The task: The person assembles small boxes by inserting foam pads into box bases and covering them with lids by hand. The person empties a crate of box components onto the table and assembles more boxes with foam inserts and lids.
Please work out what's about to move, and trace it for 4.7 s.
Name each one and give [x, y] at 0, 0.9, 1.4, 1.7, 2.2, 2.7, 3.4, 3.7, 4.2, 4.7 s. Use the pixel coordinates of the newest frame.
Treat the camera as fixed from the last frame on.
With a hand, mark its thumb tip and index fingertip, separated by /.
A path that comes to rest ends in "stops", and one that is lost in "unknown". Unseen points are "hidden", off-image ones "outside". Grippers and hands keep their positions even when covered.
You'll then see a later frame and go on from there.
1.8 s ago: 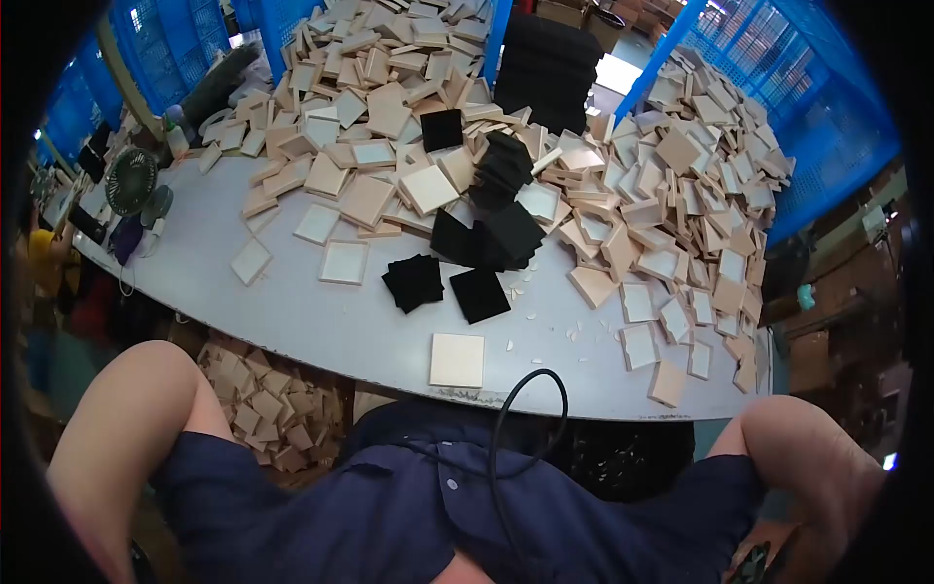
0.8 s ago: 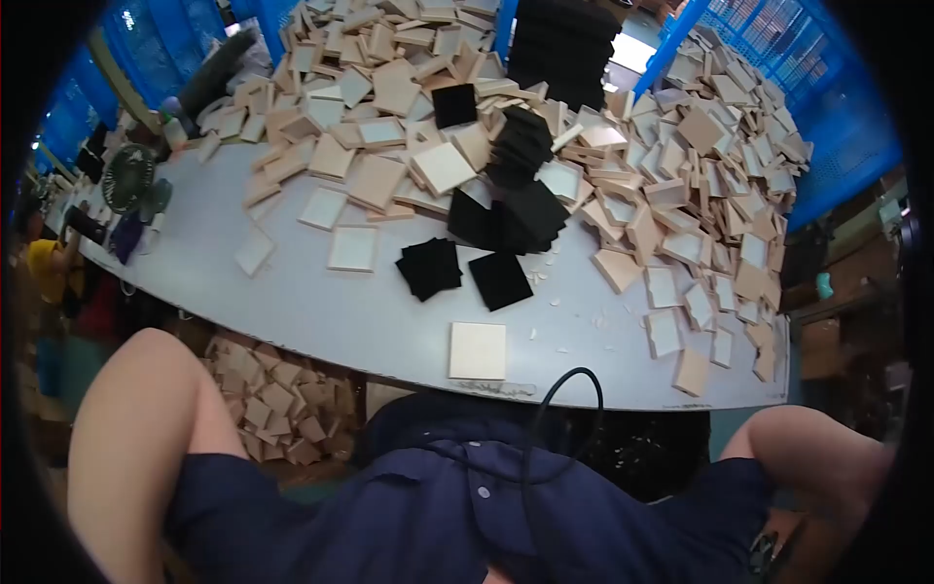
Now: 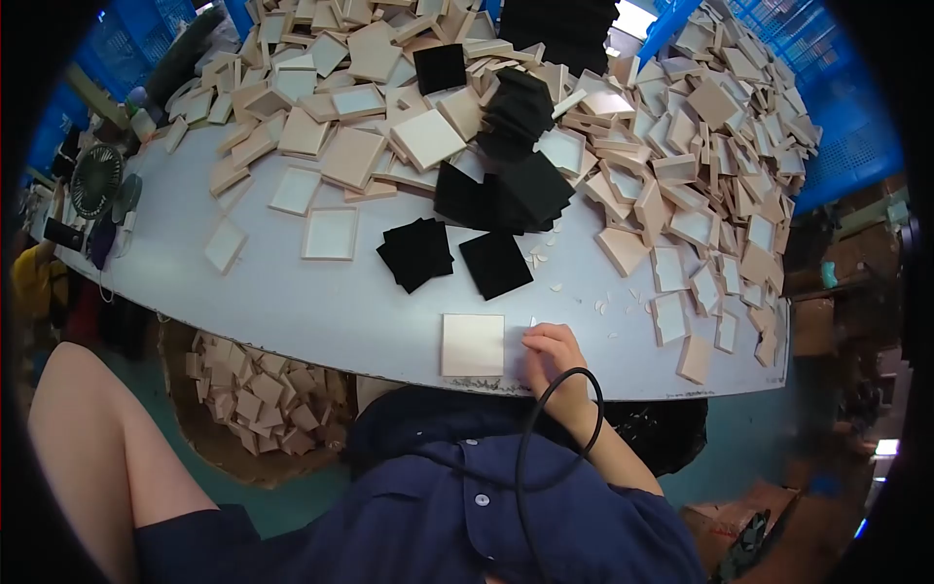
pale pink square box: [473, 345] [483, 335] [494, 327] [468, 332] [445, 342] stops
pink box base with white interior: [330, 234] [330, 234] [330, 234] [331, 234] [358, 265] [431, 339] [476, 333] stops
black square foam pad: [416, 254] [416, 254] [416, 254] [416, 254] [419, 253] [471, 237] [479, 331] stops
right hand: [523, 354]/[525, 335] [493, 375]/[496, 318] [505, 363]/[510, 312] [486, 368]/[485, 336] [428, 261]/[446, 251] [482, 250]/[497, 260] [501, 343]/[513, 335] [548, 356]/[527, 335] [574, 377]/[573, 371] [540, 433]/[526, 428]

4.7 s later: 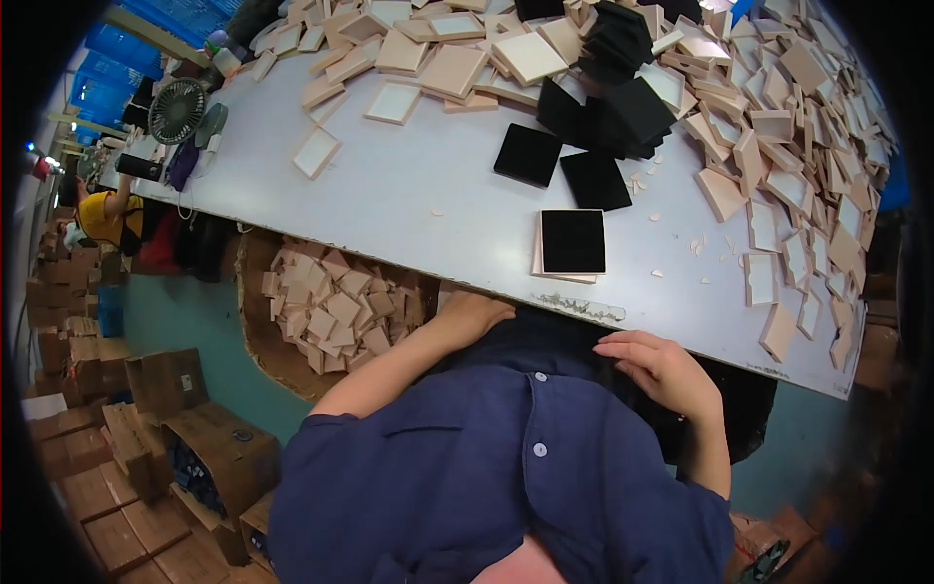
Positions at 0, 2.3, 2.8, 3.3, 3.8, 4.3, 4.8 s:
left hand: [509, 325]/[506, 310] [542, 322]/[554, 299] [454, 309]/[452, 308] [475, 305]/[477, 300] [432, 307]/[429, 309] [413, 388]/[417, 379] [347, 318]/[349, 294]
right hand: [622, 366]/[609, 358] [636, 388]/[616, 374] [685, 322]/[678, 316] [667, 356]/[654, 331] [658, 360]/[648, 327] [616, 353]/[615, 329] [617, 342]/[616, 286]

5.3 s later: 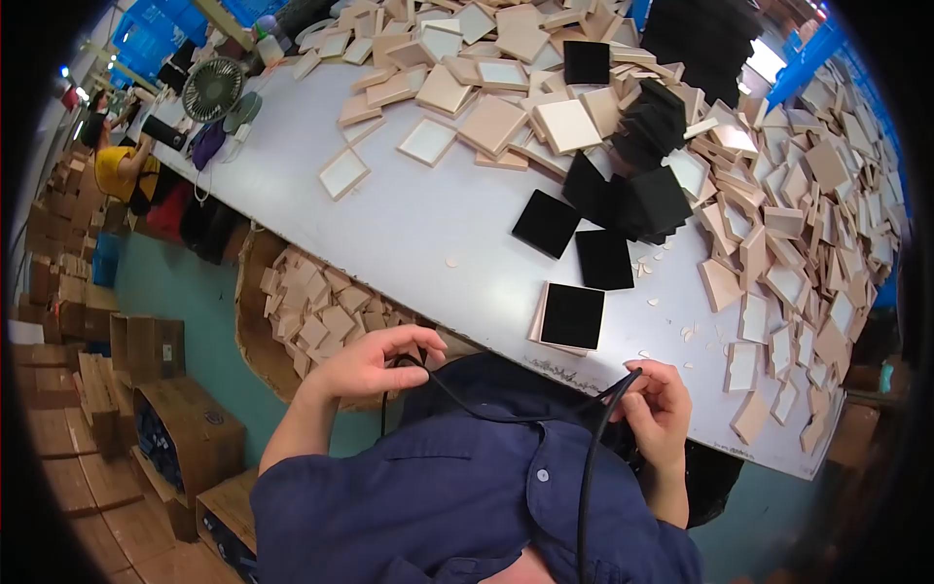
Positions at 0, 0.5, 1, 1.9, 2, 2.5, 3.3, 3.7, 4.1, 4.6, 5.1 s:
pink box base with white interior: [572, 317] [572, 317] [572, 317] [572, 317] [572, 317] [572, 327] [573, 318] [543, 319] [540, 322] hidden hidden
pale pink box lid: [718, 285] [718, 285] [718, 285] [718, 285] [718, 285] [712, 282] [629, 307] [576, 321] stops
left hand: [422, 376]/[442, 346] [461, 357]/[467, 344] [495, 369]/[500, 343] [495, 405]/[503, 393] [506, 398]/[530, 368] [564, 355]/[599, 307] [546, 344]/[576, 293] [552, 346]/[576, 268] [552, 351]/[575, 279] [528, 356]/[542, 303] [272, 386]/[270, 361]
right hand: [619, 398]/[625, 362] [675, 376]/[677, 357] unknown

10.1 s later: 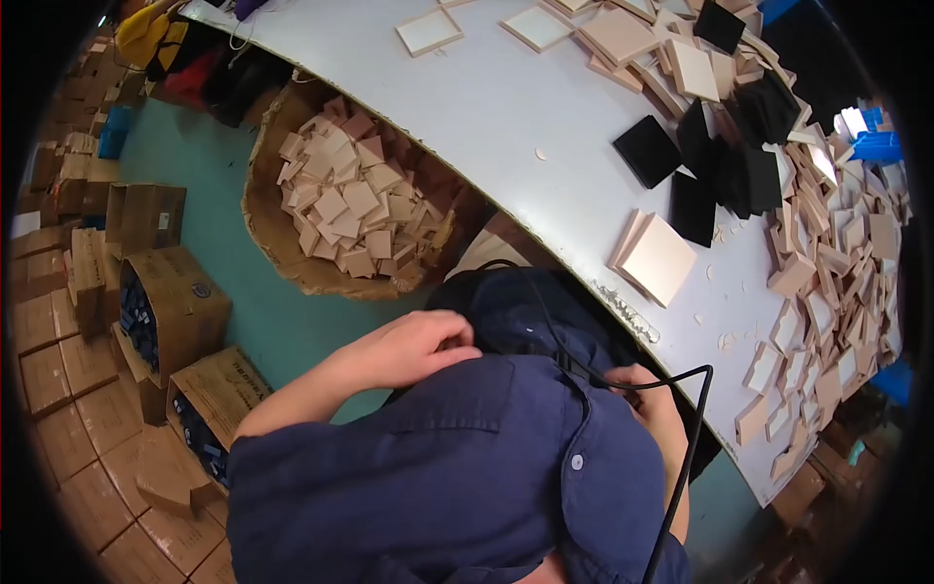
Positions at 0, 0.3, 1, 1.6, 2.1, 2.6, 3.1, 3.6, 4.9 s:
left hand: [474, 361]/[465, 352] [532, 356]/[547, 320] [558, 380]/[563, 355] [574, 381]/[585, 355] [493, 277]/[501, 241] [443, 188]/[453, 151] unknown
right hand: [606, 398]/[609, 373] [594, 401]/[600, 371] [577, 390]/[591, 372] [588, 393]/[596, 370] [708, 401]/[699, 379] [633, 391]/[626, 384] [618, 386]/[613, 382] [412, 353]/[367, 238] [702, 426]/[644, 430]

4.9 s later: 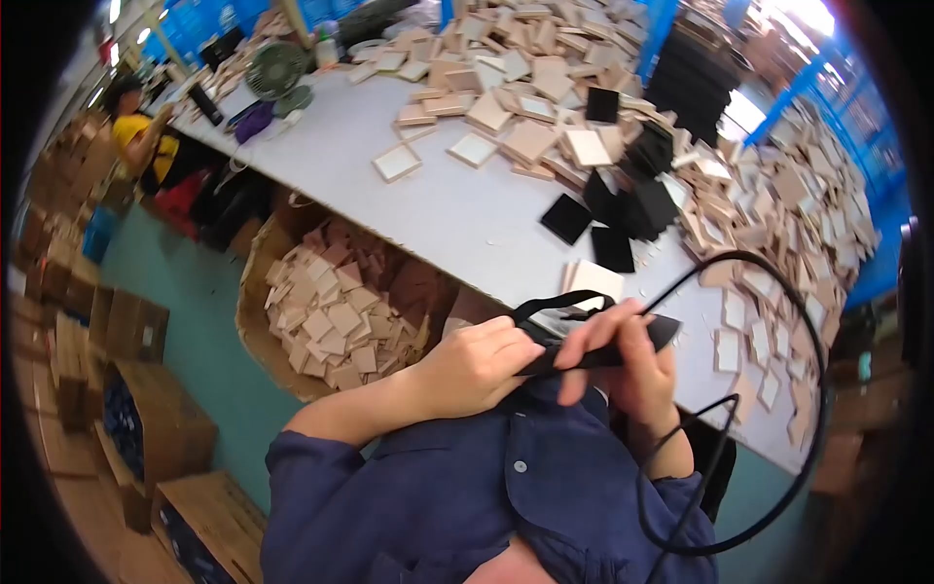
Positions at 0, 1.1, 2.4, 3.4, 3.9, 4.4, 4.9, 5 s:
left hand: [523, 378]/[534, 354] [648, 492]/[655, 496] [574, 537]/[578, 527] [585, 489]/[598, 501] [386, 366]/[383, 366] [379, 407]/[376, 411] [379, 420]/[377, 426] [379, 422]/[376, 430]
right hand: [628, 316]/[594, 341] [841, 358]/[843, 310] [721, 409]/[708, 402] [784, 525]/[793, 500] [762, 510]/[757, 496] [624, 521]/[617, 518] [647, 471]/[632, 467] [638, 490]/[618, 490]

